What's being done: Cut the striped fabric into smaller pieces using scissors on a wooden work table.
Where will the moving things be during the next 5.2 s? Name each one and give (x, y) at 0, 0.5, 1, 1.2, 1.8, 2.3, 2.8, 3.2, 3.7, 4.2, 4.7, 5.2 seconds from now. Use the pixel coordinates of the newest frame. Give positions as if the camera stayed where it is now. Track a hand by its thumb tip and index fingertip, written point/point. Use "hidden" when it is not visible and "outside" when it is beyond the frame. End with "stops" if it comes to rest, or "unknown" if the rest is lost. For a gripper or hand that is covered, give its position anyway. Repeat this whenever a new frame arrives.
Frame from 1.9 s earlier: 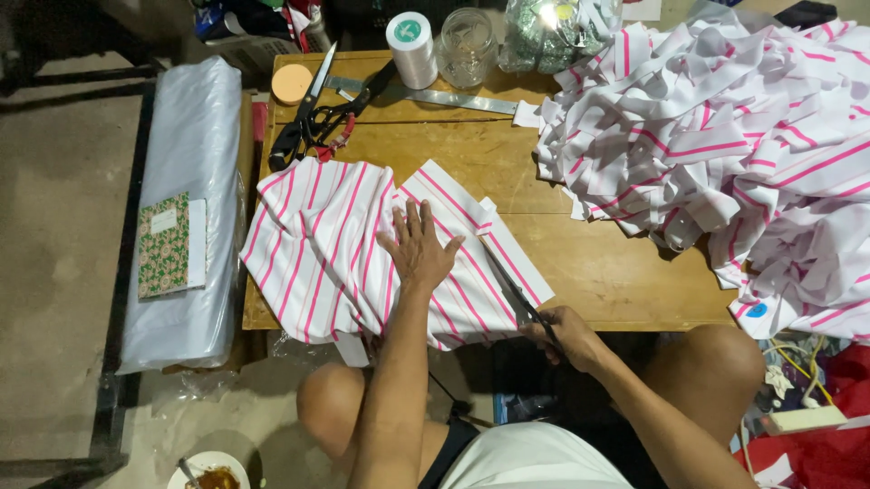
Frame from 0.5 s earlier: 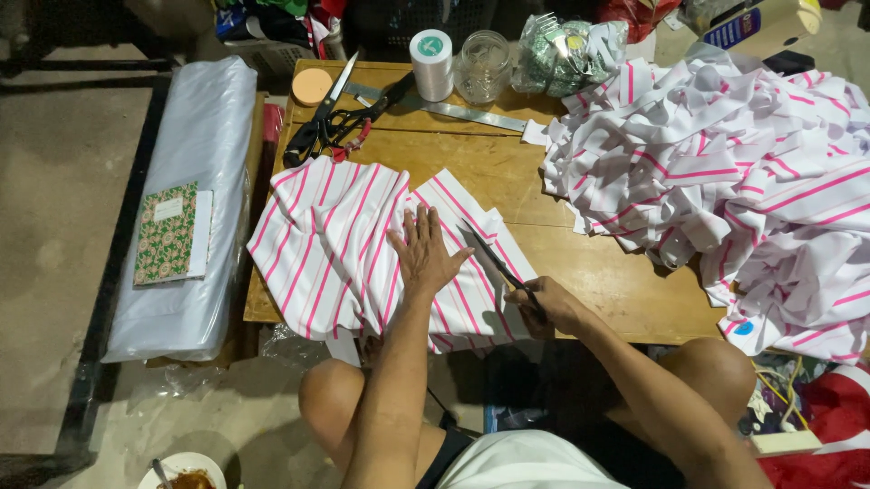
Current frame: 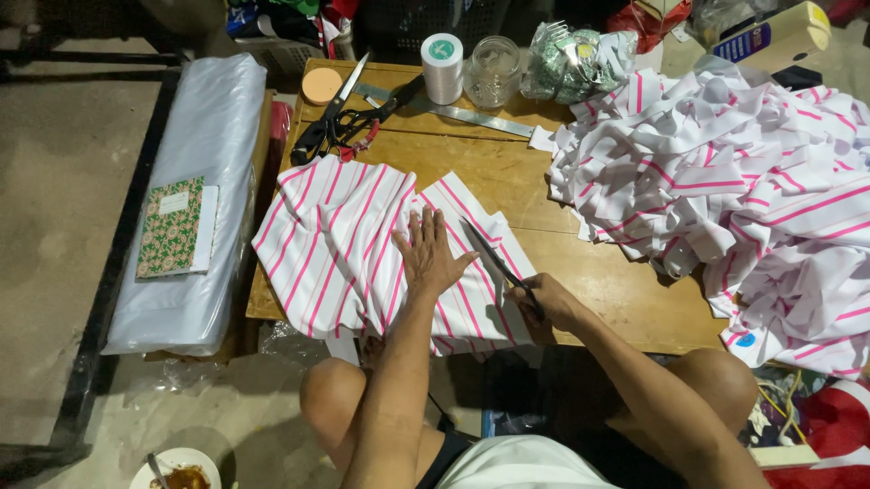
black tailor scissors: (508, 272) (498, 262) (493, 253) (486, 245) (479, 234) (473, 226) (480, 227) (563, 255) (580, 251) (581, 259) (613, 290) (613, 290)
pink-striped fabric strip: hidden hidden hidden hidden (497, 234) (497, 234) (497, 234) (497, 234) (497, 234) (500, 238) (526, 289) (636, 183)
left hand: (476, 255)/(438, 213) (476, 255)/(439, 214) (477, 256)/(439, 213) (476, 255)/(438, 213) (472, 258)/(437, 215) (462, 262)/(436, 215) (466, 258)/(438, 214) (446, 230)/(412, 194) (420, 208)/(413, 198) (495, 254)/(507, 228) (518, 281)/(524, 275) (407, 234)/(400, 215)
right hand: (506, 295)/(519, 305) (497, 285)/(514, 295) (494, 273)/(509, 285) (484, 264)/(503, 276) (474, 254)/(490, 263) (468, 248)/(483, 257) (476, 247)/(488, 258) (568, 287)/(564, 296) (573, 292)/(577, 283) (573, 286)/(573, 285) (520, 281)/(516, 266) (673, 167)/(711, 154)

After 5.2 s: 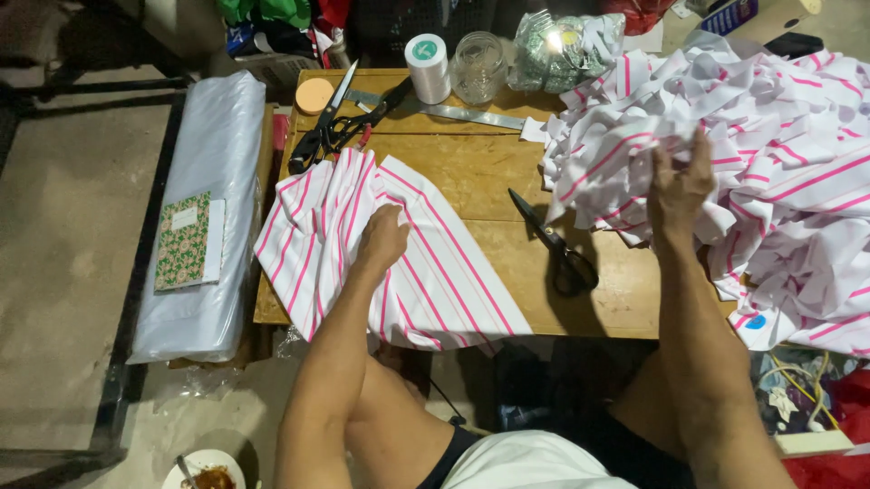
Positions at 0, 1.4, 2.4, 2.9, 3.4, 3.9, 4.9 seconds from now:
black tailor scissors: (552, 242) (552, 242) (552, 242) (563, 260) (607, 375) (553, 401) (537, 367)
left hand: (405, 224)/(398, 207) (419, 191)/(400, 167) (453, 240)/(430, 204) (489, 318)/(482, 281) (486, 306)/(461, 257) (491, 322)/(462, 255) (488, 318)/(465, 260)
right hand: (658, 138)/(696, 122) (511, 343)/(499, 308) (504, 359)/(502, 324) (561, 291)/(573, 275) (570, 350)/(597, 373) (561, 394)/(586, 410) (538, 367)/(556, 382)

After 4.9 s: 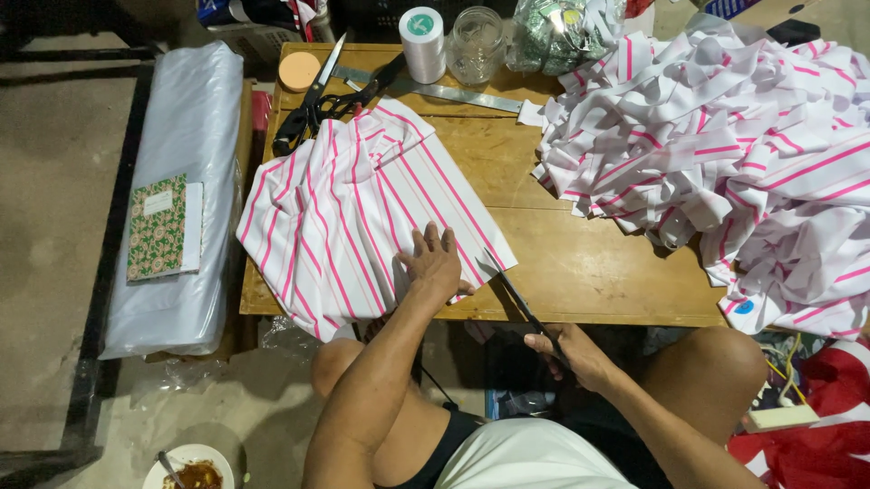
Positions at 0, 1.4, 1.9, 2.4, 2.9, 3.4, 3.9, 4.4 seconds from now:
black tailor scissors: (529, 316) (523, 307) (524, 311) (511, 295) (503, 287) (495, 276) (488, 266) (483, 256)
right hand: (521, 335)/(537, 350) (509, 329)/(529, 340) (513, 331)/(530, 344) (503, 316)/(520, 329) (492, 302)/(506, 315) (486, 292)/(501, 305) (480, 282)/(495, 295) (476, 270)/(492, 284)

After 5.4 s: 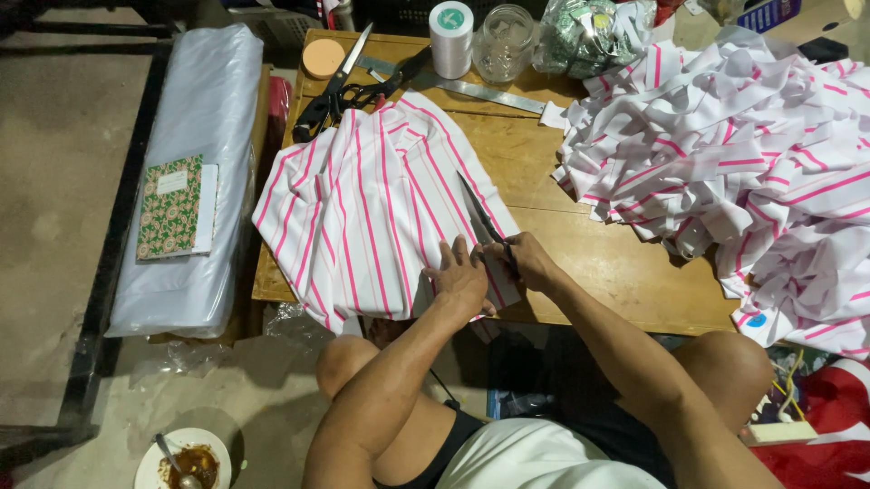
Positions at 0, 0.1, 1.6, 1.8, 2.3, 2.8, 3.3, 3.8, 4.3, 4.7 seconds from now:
black tailor scissors: (495, 231) (492, 231) (537, 282) (537, 281) (538, 279) (537, 283) (537, 280) (538, 281) (543, 299) (523, 275)
pink-striped white fabric: (382, 215) (382, 215) (394, 230) stops
left hand: (493, 314)/(476, 251) (494, 314)/(475, 252) (422, 207)/(400, 197) (427, 195)/(418, 182) (401, 176)/(397, 172) (430, 160)/(433, 144) (463, 194)/(442, 158) (473, 199)/(453, 154) (473, 236)/(449, 173) (472, 241)/(445, 176)
right hand: (484, 246)/(495, 262) (481, 246)/(496, 262) (529, 306)/(540, 314) (527, 305)/(540, 314) (527, 305)/(541, 315) (528, 306)/(543, 318) (528, 306)/(544, 318) (528, 308)/(545, 319) (527, 322)/(545, 338) (509, 293)/(525, 307)

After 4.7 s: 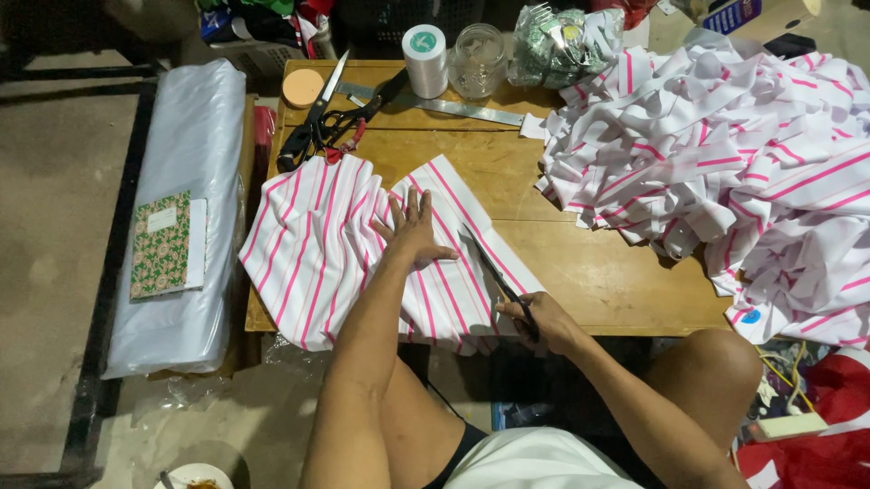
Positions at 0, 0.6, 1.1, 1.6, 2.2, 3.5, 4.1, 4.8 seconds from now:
black tailor scissors: (507, 288) (501, 287) (494, 279) (486, 267) (479, 257) (459, 238) (457, 226) (452, 222)
pink-striped white fabric: (378, 257) (376, 259) (375, 259) (375, 260) (371, 261) (364, 260) stops
right hand: (494, 307)/(511, 320) (492, 307)/(509, 321) (488, 296)/(504, 310) (485, 285)/(496, 297) (477, 274)/(489, 286) (450, 247)/(470, 264) (448, 235)/(469, 252) (447, 233)/(466, 248)

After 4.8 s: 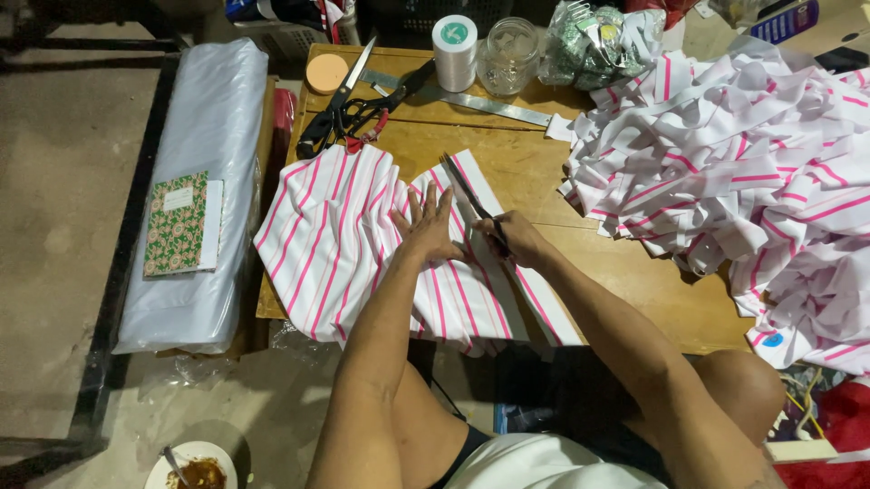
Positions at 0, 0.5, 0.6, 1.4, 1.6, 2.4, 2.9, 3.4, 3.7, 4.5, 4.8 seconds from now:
black tailor scissors: (481, 212) (561, 249) (568, 247) (569, 236) (596, 241) (596, 241) (596, 241) (596, 241) (577, 234) (593, 269) (624, 344)
pink-striped white fabric: (381, 249) (389, 257) (389, 254) (395, 256) (395, 256) (387, 249) (407, 237) (404, 230) (397, 224) (413, 225) (411, 229)
pink-striped fabric strip: (518, 261) (518, 261) (518, 261) (562, 261) (583, 270) hidden hidden hidden hidden hidden hidden
left hand: (464, 260)/(447, 190) (428, 212)/(429, 165) (451, 213)/(452, 180) (513, 232)/(519, 228) (541, 239)/(547, 236) (412, 193)/(408, 187) (444, 188)/(430, 160) (436, 168)/(423, 138) (434, 179)/(432, 150) (512, 279)/(487, 249) (517, 284)/(490, 251)
right hand: (471, 223)/(488, 240) (567, 283)/(571, 288) (571, 283)/(575, 279) (554, 272)/(565, 243) (548, 257)/(543, 246) (512, 307)/(495, 286) (514, 329)/(513, 288) (529, 321)/(515, 304) (567, 281)/(572, 270) (587, 295)/(579, 289) (597, 365)/(602, 368)

